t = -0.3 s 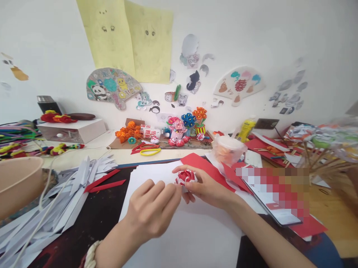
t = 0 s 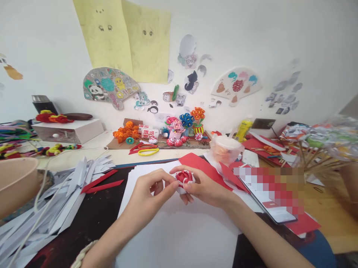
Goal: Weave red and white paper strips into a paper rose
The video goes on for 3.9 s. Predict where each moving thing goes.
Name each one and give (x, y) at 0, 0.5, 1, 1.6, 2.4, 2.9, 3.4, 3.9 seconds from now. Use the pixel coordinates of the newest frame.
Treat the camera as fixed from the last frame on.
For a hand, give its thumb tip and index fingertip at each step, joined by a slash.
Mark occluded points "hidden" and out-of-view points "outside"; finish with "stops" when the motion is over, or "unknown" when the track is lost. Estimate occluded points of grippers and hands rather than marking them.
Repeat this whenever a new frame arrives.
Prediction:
left hand: (181, 182)/(180, 193) (180, 185)/(180, 192) (178, 185)/(179, 194) (179, 189)/(182, 190) (175, 186)/(175, 191) (176, 184)/(178, 190) (176, 187)/(179, 191) (175, 188)/(176, 194)
right hand: (181, 187)/(170, 175) (183, 189)/(168, 174) (185, 187)/(170, 173) (182, 189)/(174, 167) (178, 195)/(171, 176) (179, 194)/(177, 181) (179, 197)/(174, 181) (179, 200)/(174, 184)

